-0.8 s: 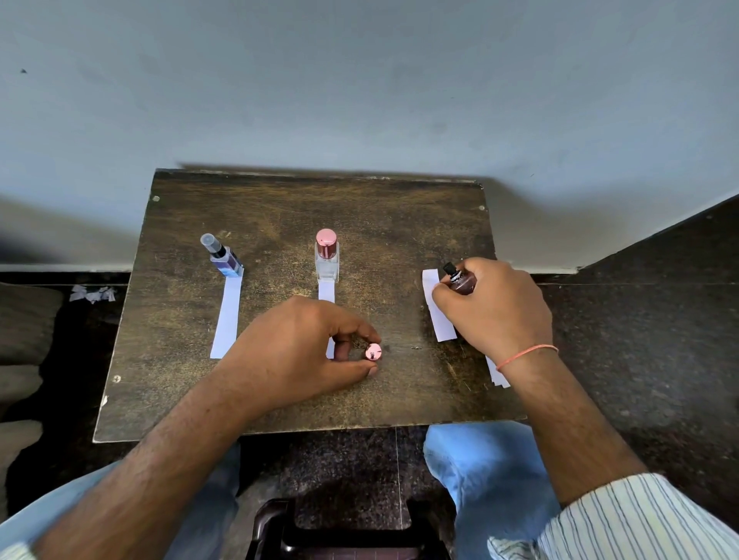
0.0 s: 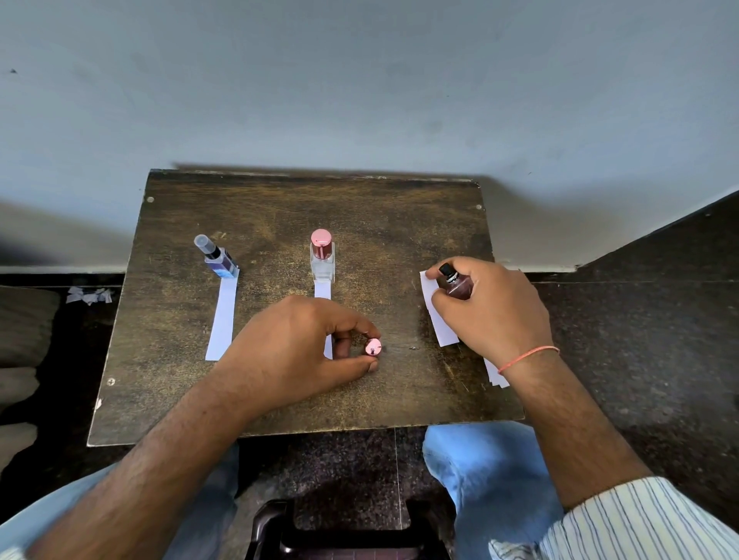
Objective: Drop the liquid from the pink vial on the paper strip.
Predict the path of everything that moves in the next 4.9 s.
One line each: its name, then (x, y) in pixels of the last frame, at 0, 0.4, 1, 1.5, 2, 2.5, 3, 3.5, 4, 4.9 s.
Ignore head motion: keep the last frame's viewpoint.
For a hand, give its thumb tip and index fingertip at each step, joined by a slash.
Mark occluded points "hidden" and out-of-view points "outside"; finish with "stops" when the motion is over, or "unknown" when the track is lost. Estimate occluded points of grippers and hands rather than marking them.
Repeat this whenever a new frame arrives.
pink glass perfume bottle: (458, 285) (457, 285) (455, 287) (457, 285) (428, 309) (413, 324) (460, 249) (443, 247) (437, 261) (438, 265)
shiny pink bottle cap: (373, 348) (372, 347) (372, 345) (375, 334) (389, 298) (390, 305) (461, 224) (468, 226) (454, 238) (452, 245)
stack of white paper strips: (494, 372) (494, 372) (494, 372) (494, 372) (494, 372) (494, 372) (494, 372) (494, 372) (494, 372) (489, 342)
left hand: (380, 363)/(381, 336) (377, 362)/(381, 335) (378, 359)/(381, 336) (377, 349)/(379, 326) (379, 318)/(382, 287) (385, 327)/(390, 297) (396, 354)/(399, 317) (395, 352)/(400, 321) (393, 353)/(400, 322) (403, 358)/(408, 328)
right hand: (437, 285)/(429, 271) (430, 279)/(431, 269) (424, 294)/(429, 265) (411, 297)/(427, 252) (391, 323)/(390, 274) (379, 339)/(373, 283) (446, 263)/(450, 233) (446, 258)/(448, 226) (441, 268)/(440, 236) (474, 306)/(468, 265)

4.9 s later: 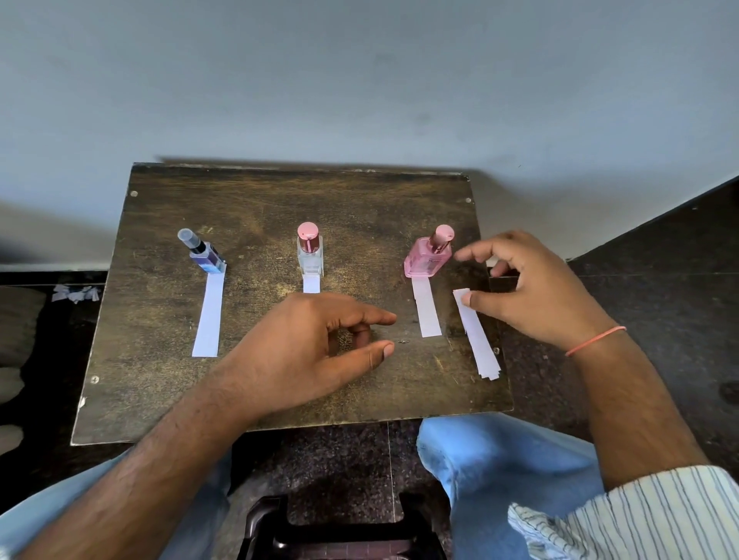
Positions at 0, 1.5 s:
stack of white paper strips: (477, 334) (482, 314)
right hand: (463, 299)/(457, 258) (484, 327)/(465, 278)

